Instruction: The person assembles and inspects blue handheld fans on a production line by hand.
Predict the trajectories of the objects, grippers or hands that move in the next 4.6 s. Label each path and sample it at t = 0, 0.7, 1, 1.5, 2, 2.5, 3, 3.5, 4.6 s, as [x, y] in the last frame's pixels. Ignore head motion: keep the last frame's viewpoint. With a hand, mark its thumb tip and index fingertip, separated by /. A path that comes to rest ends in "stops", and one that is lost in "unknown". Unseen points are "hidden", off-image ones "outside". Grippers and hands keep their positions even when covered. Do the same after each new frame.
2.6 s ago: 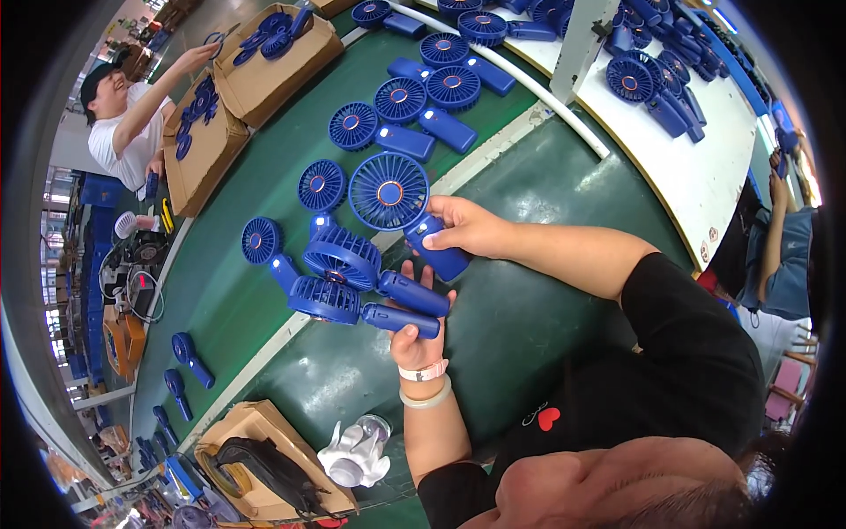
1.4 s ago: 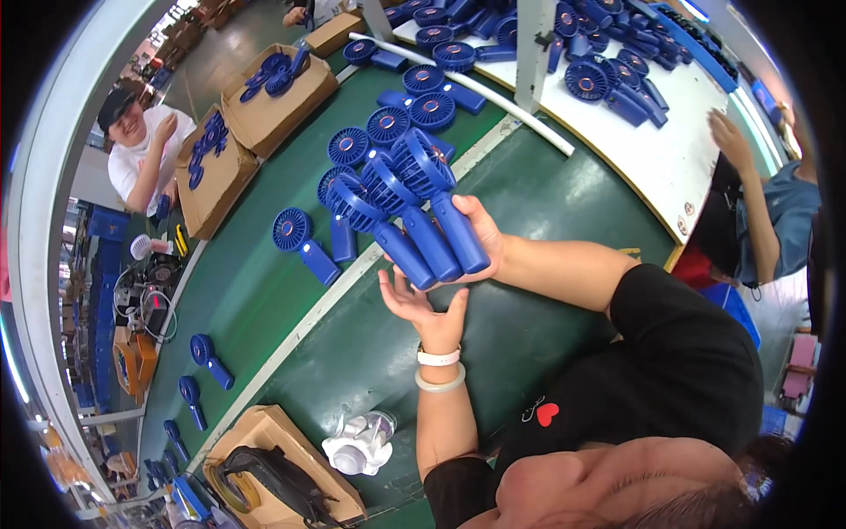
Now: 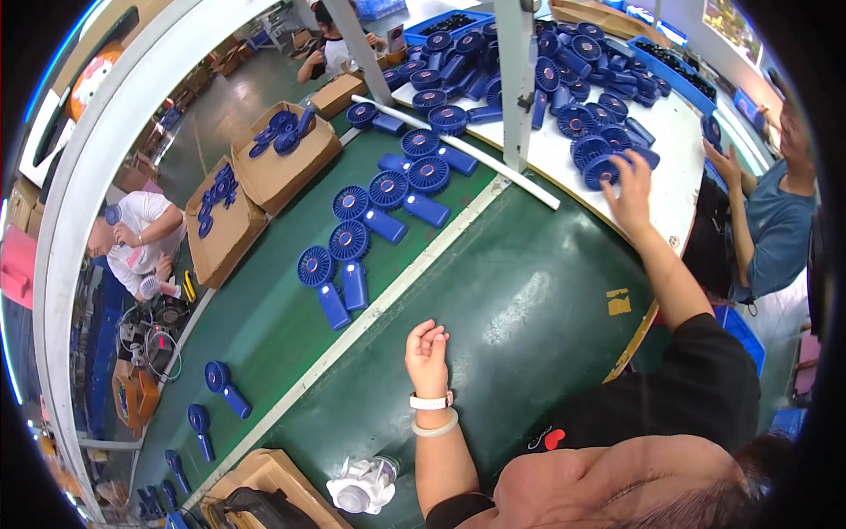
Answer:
blue handheld fan: [321, 280] [309, 285] [306, 295] [389, 315] [378, 330] [383, 328] [380, 329] [380, 329] [367, 341]
blue handheld fan: [350, 258] [350, 258] [350, 258] [350, 258] [350, 258] [342, 252] [361, 270] [372, 274] [390, 269]
left hand: [439, 333]/[431, 323] [438, 337]/[432, 327] [427, 341]/[410, 323] [413, 344]/[411, 311] [414, 351]/[400, 318] [414, 339]/[403, 325] [416, 336]/[395, 323] [415, 339]/[396, 324] [423, 352]/[399, 341]
right hand: [605, 186]/[612, 159] [335, 337]/[315, 318] [332, 319]/[317, 298] [441, 295]/[419, 314] [438, 312]/[433, 316] [371, 291]/[370, 277] [410, 267]/[387, 265] [430, 262]/[405, 283] [420, 302]/[407, 278]

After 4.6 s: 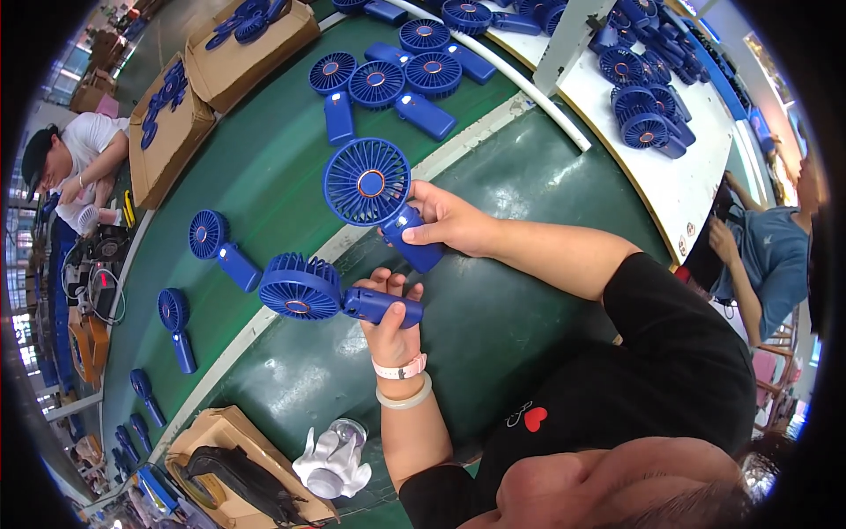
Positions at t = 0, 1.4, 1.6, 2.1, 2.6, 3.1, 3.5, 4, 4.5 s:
blue handheld fan: [333, 294] [341, 278] [337, 281] [333, 286] [335, 290] [334, 291] [335, 293] [346, 209] [529, 172]
blue handheld fan: [381, 202] [355, 248] [348, 249] [349, 255] [354, 252] [354, 253] [357, 254] [384, 221] [603, 170]
blue handheld fan: [334, 90] [305, 147] [360, 140] [405, 195] [405, 192] [400, 195] [402, 196] [439, 240] [689, 184]
left hand: [404, 304]/[371, 284] [401, 309]/[367, 257] [398, 305]/[355, 258] [380, 310]/[354, 264] [386, 318]/[358, 269] [387, 319]/[357, 268] [399, 323]/[371, 264] [445, 314]/[380, 258] [390, 279]/[372, 261]
right hand: [404, 236]/[388, 201] [354, 158]/[344, 128] [416, 212]/[379, 157] [424, 221]/[403, 209] [417, 234]/[396, 203] [417, 237]/[398, 207] [415, 234]/[396, 200] [447, 281]/[393, 238] [623, 191]/[542, 189]

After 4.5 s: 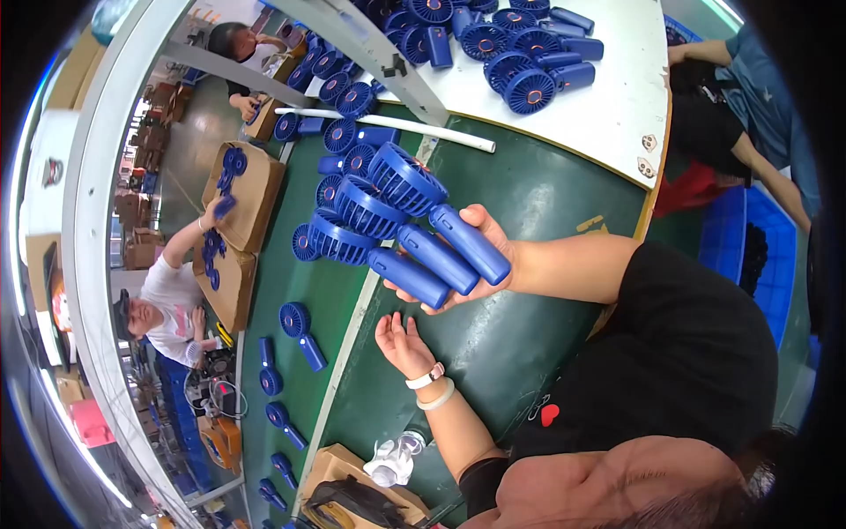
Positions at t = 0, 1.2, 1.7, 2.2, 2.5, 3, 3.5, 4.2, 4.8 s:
blue handheld fan: [308, 242] [339, 289] [416, 355] [435, 350] [431, 355] [406, 340] [378, 296] [354, 329] [352, 332]
blue handheld fan: [300, 333] [300, 333] [300, 333] [300, 333] [300, 333] [300, 333] [300, 333] [300, 333] [312, 253]
left hand: [397, 325]/[384, 317] [372, 316]/[364, 319] [447, 379]/[440, 383] [469, 382]/[458, 371] [471, 369]/[429, 369] [433, 349]/[414, 346] [412, 310]/[393, 287] [384, 320]/[371, 308] [384, 325]/[369, 316]

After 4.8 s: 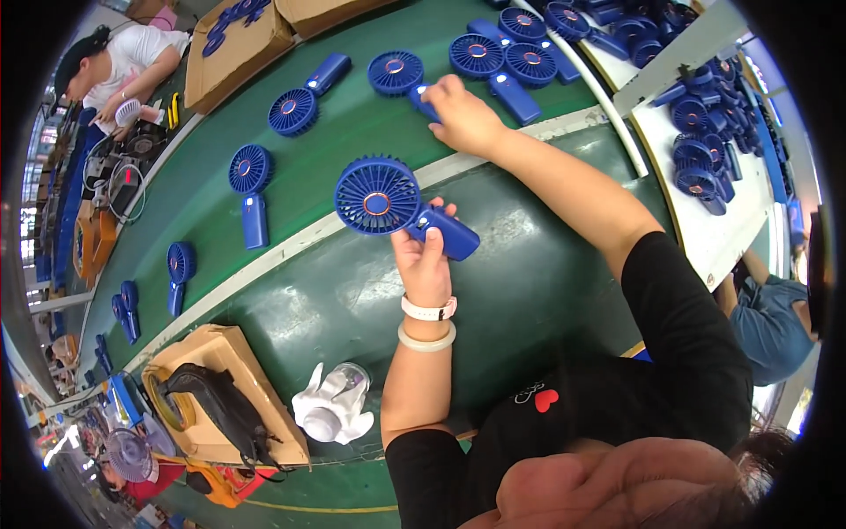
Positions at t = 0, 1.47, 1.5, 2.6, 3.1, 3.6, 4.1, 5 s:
blue handheld fan: [399, 208] [404, 222] [404, 222] [404, 216] [404, 214] [399, 217] [389, 221] [402, 222]
blue handheld fan: [408, 83] [505, 138] [505, 138] [514, 139] [475, 172] [467, 175] [459, 170] [472, 171]
blue handheld fan: [489, 70] [489, 70] [489, 70] [489, 70] [490, 70] [511, 129] [498, 140] [492, 142]
left hand: [435, 227]/[415, 203] [465, 266]/[452, 240] [464, 265]/[451, 238] [462, 266]/[444, 200] [441, 271]/[438, 209] [441, 271]/[433, 210] [442, 267]/[419, 209] [460, 266]/[439, 204]
right hand: [429, 126]/[428, 95] [484, 196]/[467, 176] [483, 196]/[467, 175] [483, 196]/[470, 172] [503, 113]/[513, 80] [514, 172]/[498, 137] [501, 178]/[487, 153] [494, 180]/[483, 155]

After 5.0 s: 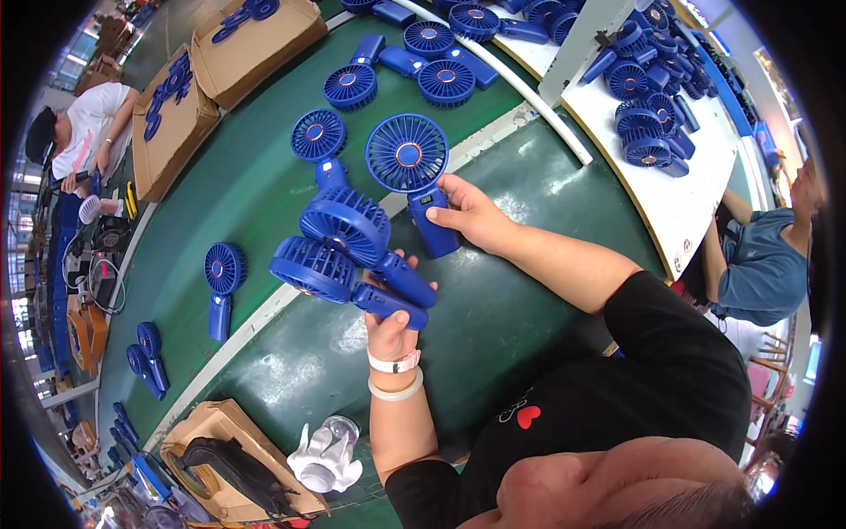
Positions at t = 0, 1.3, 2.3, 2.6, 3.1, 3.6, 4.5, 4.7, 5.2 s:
blue handheld fan: [344, 282] [373, 244] [372, 250] [383, 221] [649, 143] [656, 121] hidden hidden hidden
blue handheld fan: [366, 243] [398, 235] [401, 237] [425, 216] [707, 201] [686, 157] [653, 68] [646, 81] [646, 81]
blue handheld fan: [415, 177] [437, 215] [441, 215] [451, 206] [706, 239] [688, 177] [653, 76] [656, 100] [656, 100]
left hand: [406, 312]/[378, 252] [424, 289]/[380, 241] [425, 291]/[379, 246] [413, 283]/[386, 247] [396, 271]/[383, 250] [394, 273]/[383, 256] [397, 279]/[388, 261] [397, 281]/[388, 263] unknown
right hand: [427, 214]/[413, 189] [474, 223]/[410, 246] [468, 216]/[411, 245] [453, 242]/[415, 241] [629, 223]/[652, 184] [632, 178]/[651, 147] [615, 101]/[637, 77] [619, 107]/[632, 80] [576, 418]/[523, 434]

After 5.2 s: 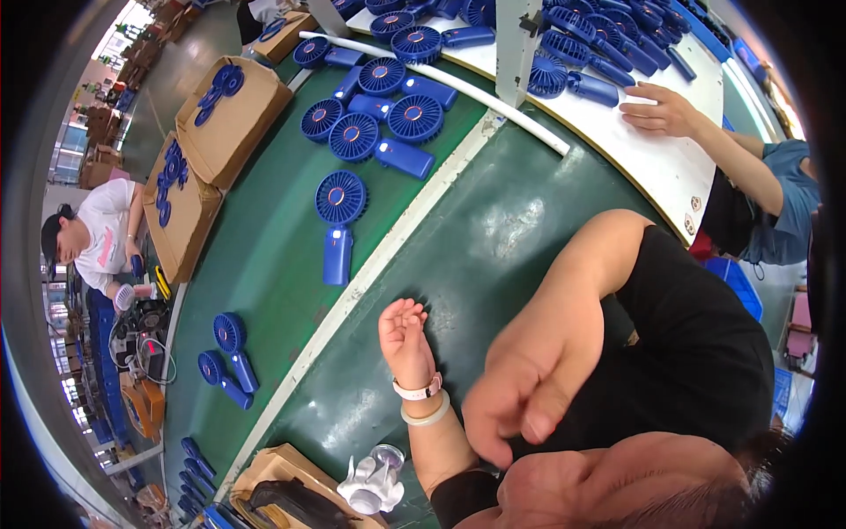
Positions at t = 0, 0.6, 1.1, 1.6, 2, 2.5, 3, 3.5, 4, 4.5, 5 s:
blue handheld fan: [340, 220] [340, 220] [340, 220] [344, 255] [401, 317] [353, 331] [354, 338] [355, 345] [356, 342] [346, 327] [363, 332]
blue handheld fan: [374, 144] [374, 144] [374, 144] [374, 144] [374, 144] [370, 143] [361, 209] [393, 222] [390, 229] [391, 225] [400, 237]
right hand: [536, 440]/[494, 455] [553, 488]/[516, 492] [365, 238]/[330, 199] [376, 246]/[348, 211] [428, 282]/[372, 258] [394, 182]/[383, 156] [405, 197]/[383, 203] [435, 248]/[403, 233] [434, 232]/[401, 245] [430, 219]/[400, 244] [425, 269]/[402, 248]

